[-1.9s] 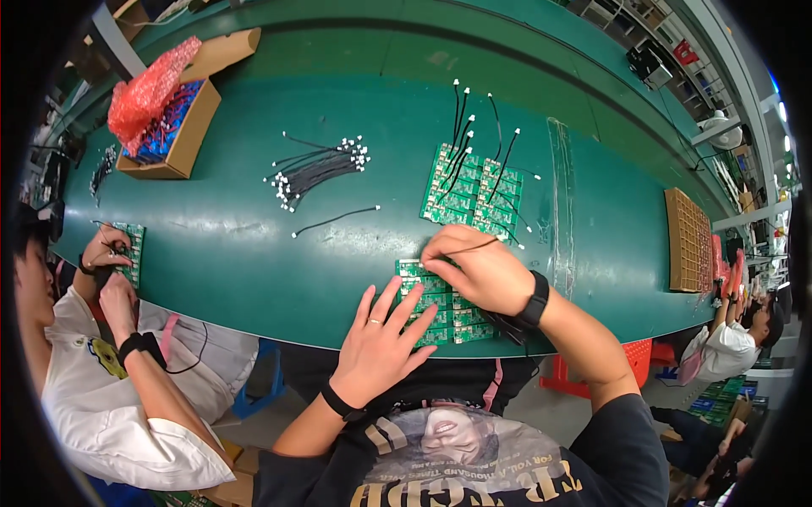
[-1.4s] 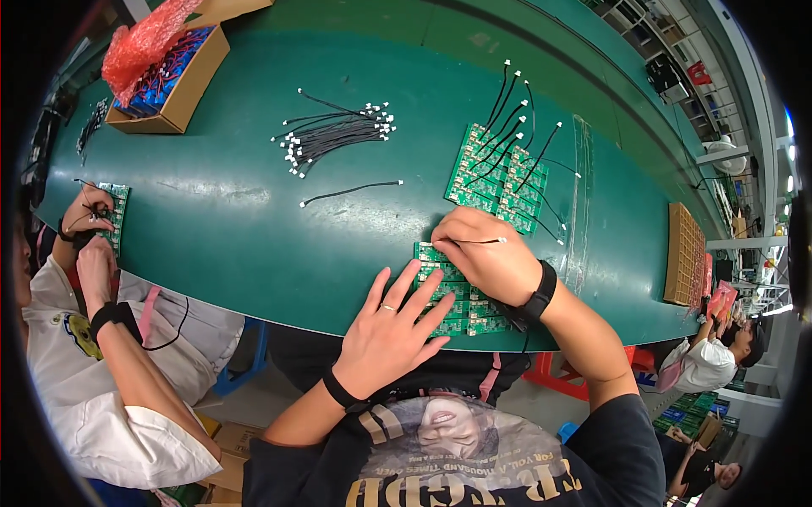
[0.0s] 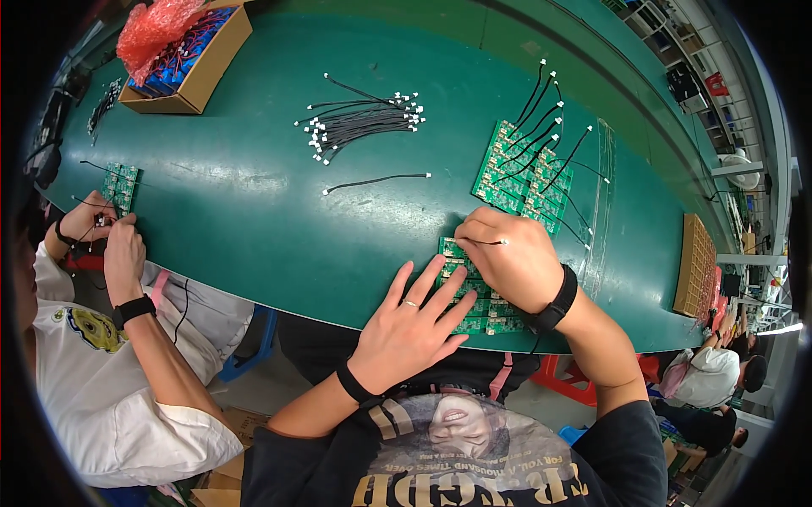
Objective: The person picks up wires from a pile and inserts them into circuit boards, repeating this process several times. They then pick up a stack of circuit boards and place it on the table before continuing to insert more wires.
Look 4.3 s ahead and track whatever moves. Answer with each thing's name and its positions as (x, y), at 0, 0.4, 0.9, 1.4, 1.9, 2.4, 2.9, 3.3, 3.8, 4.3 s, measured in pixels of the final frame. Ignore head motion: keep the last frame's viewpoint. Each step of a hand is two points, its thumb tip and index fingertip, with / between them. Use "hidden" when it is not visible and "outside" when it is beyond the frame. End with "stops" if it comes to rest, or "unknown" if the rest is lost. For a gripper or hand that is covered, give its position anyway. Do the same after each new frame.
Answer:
green circuit board panel: (483, 286) (483, 286) (483, 286) (481, 291) (468, 283) (484, 294) (488, 297) (482, 305) (477, 297) (468, 302)
black wire with white connectors: (482, 242) (473, 255) (461, 251) (457, 235) (454, 253) (451, 270) (453, 284) (453, 299) hidden hidden
left hand: (460, 336)/(468, 296) (460, 337)/(468, 296) (457, 334)/(468, 294) (451, 334)/(459, 292) (426, 263)/(431, 235) (443, 255)/(441, 248) (439, 264)/(444, 254) (443, 273)/(447, 260) (439, 266)/(440, 256) (426, 268)/(422, 259)
right hand: (464, 243)/(464, 237) (463, 244)/(463, 240) (466, 244)/(462, 238) (491, 269)/(488, 246) (490, 279)/(494, 237) (502, 286)/(507, 249) (504, 316)/(506, 256) (503, 351)/(497, 273) (489, 340)/(485, 266) (481, 334)/(474, 259)

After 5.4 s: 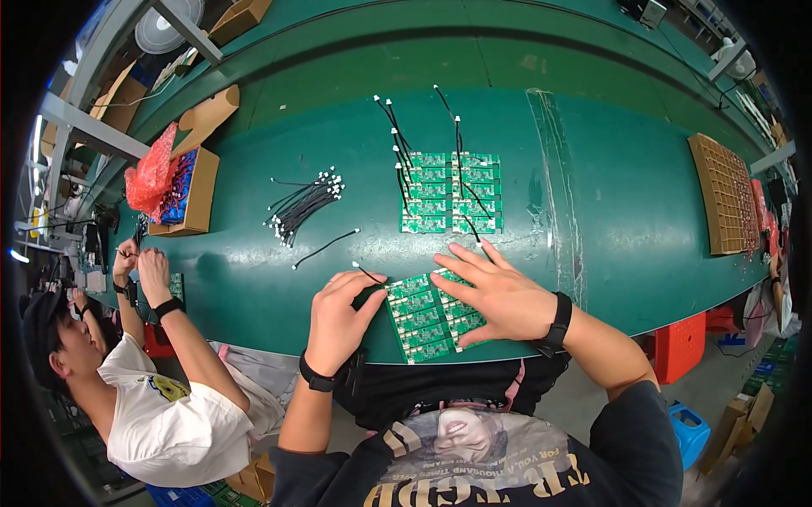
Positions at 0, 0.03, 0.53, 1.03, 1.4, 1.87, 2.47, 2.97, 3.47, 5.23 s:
black wire with white connectors: (325, 246) (325, 246) (325, 246) (325, 246) (325, 246) (325, 246) (325, 246) (325, 246) (325, 246) (469, 321)
left hand: (381, 290)/(379, 282) (381, 290)/(379, 282) (386, 290)/(384, 287) (360, 295)/(355, 286) (385, 272)/(385, 256) (415, 260)/(416, 233) (432, 251)/(439, 207) (460, 229)/(471, 173) (296, 256)/(290, 243) (420, 359)/(414, 351)

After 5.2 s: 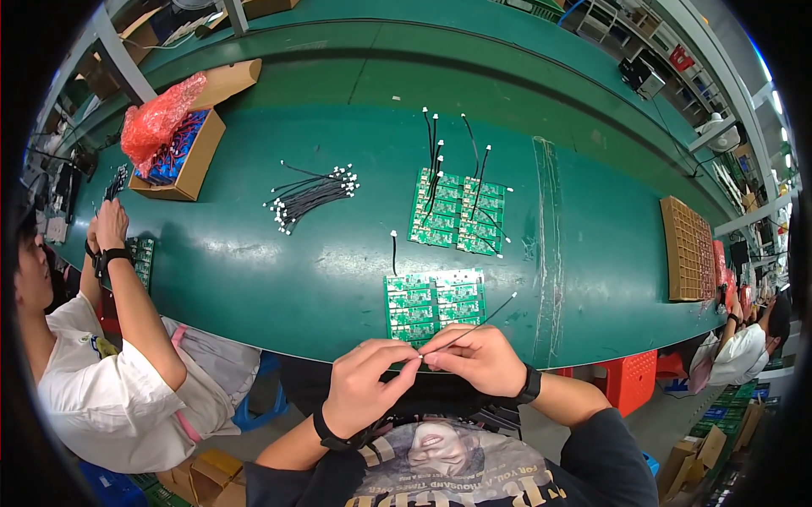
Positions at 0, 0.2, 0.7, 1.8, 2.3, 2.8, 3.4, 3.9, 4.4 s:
black wire with white connectors: (472, 328) (458, 332) (455, 320) (470, 319) (433, 273) (432, 277) (428, 279) (425, 291) (422, 297)
left hand: (412, 366)/(410, 356) (411, 366)/(408, 357) (415, 364)/(411, 358) (414, 366)/(411, 351) (411, 362)/(413, 327) (414, 361)/(414, 327) unknown
right hand: (429, 360)/(420, 353) (427, 361)/(418, 355) (431, 356)/(419, 351) (434, 351)/(432, 345) (415, 295)/(412, 288) stops

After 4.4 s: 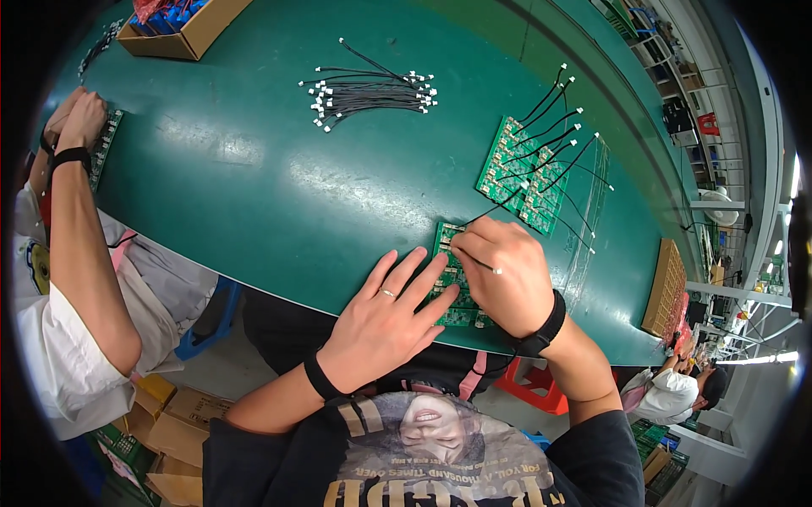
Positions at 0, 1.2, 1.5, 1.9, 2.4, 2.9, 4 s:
black wire with white connectors: (473, 259) (474, 221) (439, 272) (451, 261) (462, 207) (491, 214) (491, 214)
right hand: (463, 255)/(457, 248) (492, 329)/(513, 256) (485, 329)/(507, 256) (482, 329)/(503, 258) (481, 329)/(503, 260) (482, 332)/(504, 261) (489, 357)/(488, 320)

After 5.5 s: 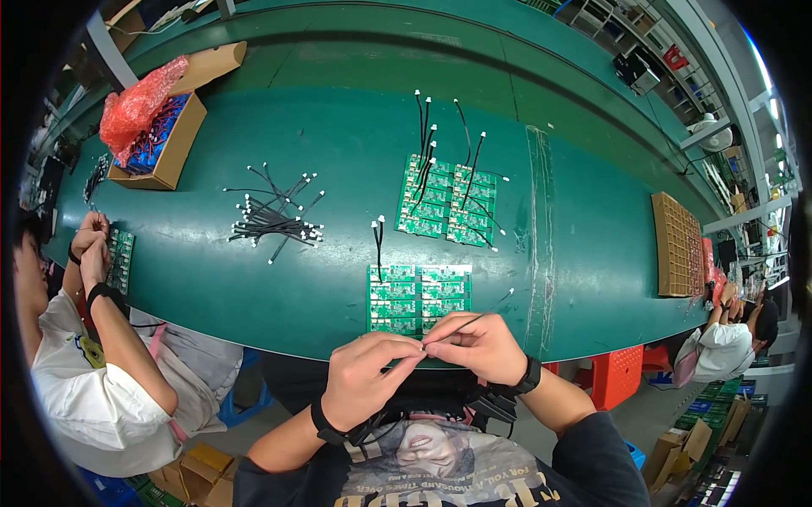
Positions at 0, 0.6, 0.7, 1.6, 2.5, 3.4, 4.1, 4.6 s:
black wire with white connectors: (471, 321) (490, 300) (494, 266) (450, 267) (430, 270) (441, 240) stops
black wire with white connectors: hidden hidden hidden hidden hidden (287, 241) (281, 268) (277, 291)
left hand: (418, 356)/(414, 350) (428, 348)/(423, 333) (428, 355)/(430, 330) (424, 360)/(437, 332) (424, 359)/(435, 333) (276, 280)/(269, 263) (284, 308)/(279, 306) (254, 297)/(256, 292)
right hand: (430, 350)/(419, 341) (449, 319)/(447, 313) (455, 289)/(454, 285) (444, 269)/(445, 264) (447, 269)/(442, 262) (470, 308)/(461, 278) (466, 336)/(456, 315) (444, 365)/(434, 350)

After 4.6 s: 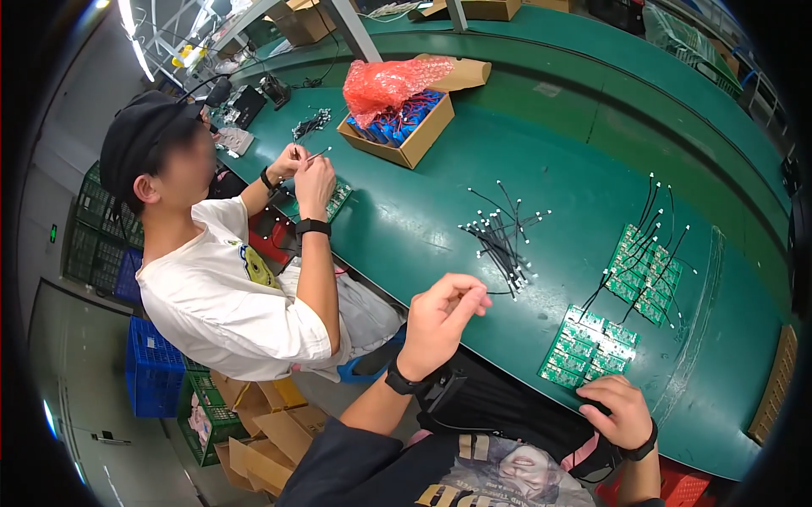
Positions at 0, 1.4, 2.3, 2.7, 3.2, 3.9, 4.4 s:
black wire with white connectors: (496, 293) hidden (641, 351) (641, 354) (629, 366) (622, 373) hidden
left hand: (475, 289)/(478, 286) (570, 405)/(572, 396) (530, 391)/(556, 365) (533, 392)/(556, 369) (533, 394)/(556, 371) (534, 395)/(558, 371) (557, 395)/(578, 365)
right hand: (582, 411)/(583, 395) (577, 405)/(580, 397) (612, 354)/(614, 347) (613, 354)/(614, 343) (613, 356)/(612, 342) (616, 359)/(614, 344) (630, 357)/(631, 350)

